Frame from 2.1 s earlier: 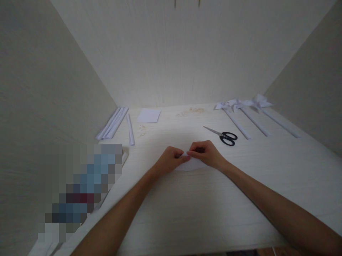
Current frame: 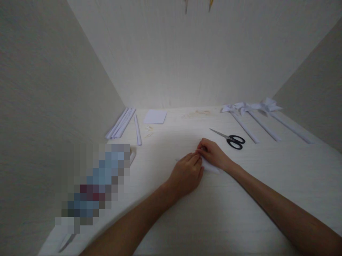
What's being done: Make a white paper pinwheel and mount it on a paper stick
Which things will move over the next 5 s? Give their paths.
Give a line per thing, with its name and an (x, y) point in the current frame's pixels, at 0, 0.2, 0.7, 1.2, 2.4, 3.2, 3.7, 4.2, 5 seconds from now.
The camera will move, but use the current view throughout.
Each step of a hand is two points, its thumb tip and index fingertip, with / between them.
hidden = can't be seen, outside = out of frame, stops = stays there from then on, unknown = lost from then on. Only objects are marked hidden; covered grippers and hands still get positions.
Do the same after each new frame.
white paper square: (205, 164) (205, 164) (202, 161) (203, 160) (191, 145) (190, 140) (190, 139) (189, 140) (186, 140)
left hand: (203, 168)/(203, 159) (203, 170)/(204, 158) (212, 186)/(209, 162) (212, 189)/(201, 164) (197, 158)/(191, 144) (193, 163)/(189, 151) (194, 161)/(189, 150) (194, 160)/(190, 152) (189, 156)/(187, 142)
right hand: (197, 149)/(199, 152) (198, 149)/(199, 152) (198, 148)/(200, 150) (197, 148)/(199, 150) (202, 153)/(193, 147) (198, 151)/(193, 142) (193, 159)/(184, 150) (202, 142)/(197, 136) (203, 157)/(194, 151)

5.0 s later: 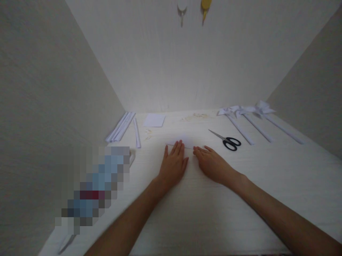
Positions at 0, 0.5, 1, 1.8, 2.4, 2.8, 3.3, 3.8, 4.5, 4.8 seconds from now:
white paper square: (184, 142) (180, 141) (181, 140) (183, 140) (191, 144) (191, 141) (190, 141) (189, 148) stops
left hand: (187, 158)/(185, 145) (196, 159)/(196, 148) (196, 159)/(196, 148) (179, 153)/(175, 144) (188, 159)/(187, 150) (189, 158)/(187, 149) (187, 159)/(186, 151) (181, 156)/(183, 151) (178, 156)/(177, 144) (180, 151)/(180, 150)
right hand: (201, 158)/(192, 153) (202, 157)/(193, 150) (203, 156)/(194, 151) (204, 152)/(196, 144) (191, 159)/(183, 150) (190, 159)/(185, 147) (204, 147)/(203, 140) (200, 152)/(200, 149) (199, 153)/(197, 145) (198, 153)/(197, 145)

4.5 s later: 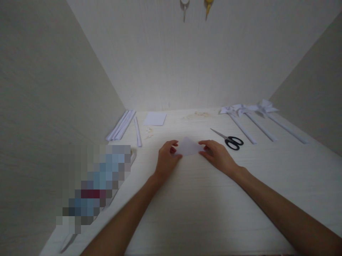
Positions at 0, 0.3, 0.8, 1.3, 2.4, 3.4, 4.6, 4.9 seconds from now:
white paper square: (188, 147) (191, 146) (186, 141) (193, 138) (196, 141) (188, 153) (177, 140) (175, 138)
left hand: (179, 155)/(179, 143) (182, 150)/(181, 149) (190, 149)/(188, 160) (160, 135)/(163, 142) (190, 152)/(186, 163) (193, 152)/(191, 154) (183, 147)/(184, 147) (181, 144)/(182, 145)
right hand: (201, 152)/(199, 144) (200, 152)/(199, 144) (195, 153)/(202, 160) (201, 149)/(204, 154) (227, 128)/(230, 142) (201, 146)/(205, 154) (229, 140)/(232, 140) (231, 143)/(233, 142)

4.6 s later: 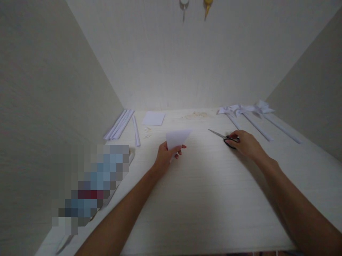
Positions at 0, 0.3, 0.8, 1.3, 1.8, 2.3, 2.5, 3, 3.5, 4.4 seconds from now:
white paper square: (176, 139) (174, 137) (171, 134) (170, 133) (172, 135) stops
black-handled scissors: (226, 138) (226, 139) (220, 135) (203, 154) (201, 155) stops
left hand: (182, 146)/(183, 146) (180, 144)/(181, 144) (177, 142)/(177, 142) (176, 140)/(175, 141) (178, 142)/(178, 142) stops
right hand: (228, 140)/(230, 140) (229, 143)/(231, 141) (221, 138)/(221, 139) (199, 161)/(211, 160) (198, 162)/(209, 163) stops

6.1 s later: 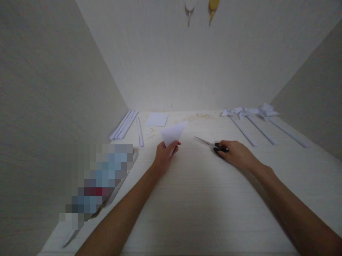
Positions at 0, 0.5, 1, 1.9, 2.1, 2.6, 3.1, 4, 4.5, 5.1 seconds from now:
white paper square: (172, 135) (171, 135) (170, 135) (173, 137) (180, 141) (191, 149) stops
black-handled scissors: (215, 146) (226, 140) stops
left hand: (178, 142)/(177, 143) (179, 143)/(175, 143) (177, 143)/(172, 147) (180, 145)/(176, 151) (185, 149)/(180, 155) (196, 158)/(195, 160) (193, 162)/(195, 162) (188, 156)/(193, 168) (176, 143)/(194, 166) (183, 143)/(195, 159)
right hand: (217, 151)/(220, 152) (231, 144)/(232, 143) (231, 144)/(232, 145) (219, 143)/(219, 143) (198, 153)/(197, 153) (197, 153)/(199, 157) (195, 157)/(195, 160) (196, 157)/(198, 162) (195, 158)/(197, 163) (196, 155)/(198, 160)

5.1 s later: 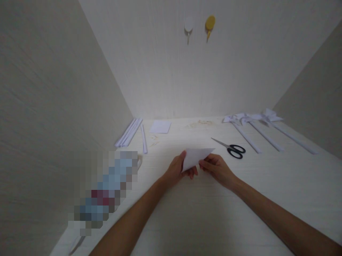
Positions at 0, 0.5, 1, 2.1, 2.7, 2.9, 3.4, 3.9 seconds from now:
white paper square: (194, 157) (198, 162) (196, 160) (194, 160) (197, 162) (198, 161) (186, 149) (185, 145)
left hand: (186, 150)/(198, 165) (197, 161)/(195, 162) (196, 161)/(196, 160) (197, 160)/(193, 159) (197, 161)/(194, 163) (195, 158)/(193, 164) (187, 153)/(183, 154) (185, 152)/(181, 152)
right hand: (199, 162)/(201, 166) (206, 153)/(200, 155) (204, 154)/(202, 153) (204, 155)/(199, 158) (210, 148)/(212, 156) (212, 147)/(213, 154) (228, 147)/(229, 146) (235, 151)/(237, 152)

